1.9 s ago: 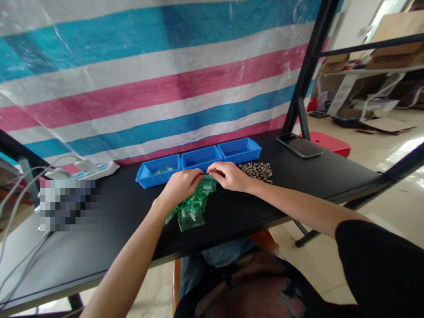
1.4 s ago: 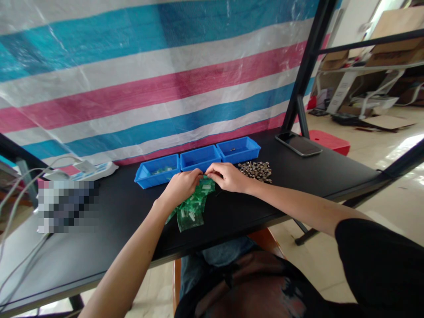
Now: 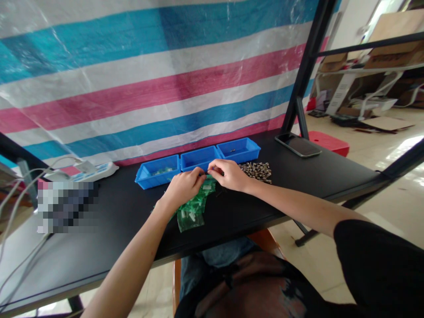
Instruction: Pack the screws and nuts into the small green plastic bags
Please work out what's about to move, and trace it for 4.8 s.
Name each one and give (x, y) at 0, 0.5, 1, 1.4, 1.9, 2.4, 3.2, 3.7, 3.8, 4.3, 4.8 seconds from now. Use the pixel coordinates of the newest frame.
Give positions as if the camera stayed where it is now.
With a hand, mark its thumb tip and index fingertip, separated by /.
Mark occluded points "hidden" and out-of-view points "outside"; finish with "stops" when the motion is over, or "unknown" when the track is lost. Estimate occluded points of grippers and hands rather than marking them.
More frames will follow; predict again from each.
small metal nut: hidden hidden hidden hidden hidden hidden hidden (223, 168) (217, 171) (213, 173) (213, 174)
right hand: (209, 171)/(209, 172) (222, 153)/(222, 156) (221, 154)/(220, 155) (222, 154)/(221, 156) (221, 158)/(221, 160) (243, 165)/(242, 168) (243, 170)/(241, 174) (224, 169)/(225, 171) (219, 173)/(219, 174) (215, 176)/(214, 178) (215, 178)/(214, 177)

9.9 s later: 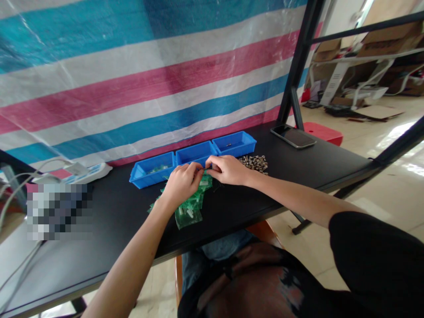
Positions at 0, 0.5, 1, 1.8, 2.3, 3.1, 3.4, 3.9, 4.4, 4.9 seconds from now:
right hand: (208, 171)/(207, 169) (208, 171)/(209, 169) (209, 171)/(210, 171) (209, 169)/(210, 169) (212, 161)/(212, 160) (210, 172)/(209, 171) (210, 172)/(208, 173) (210, 171)/(209, 172) (211, 169)/(210, 172) (207, 171)/(207, 171)

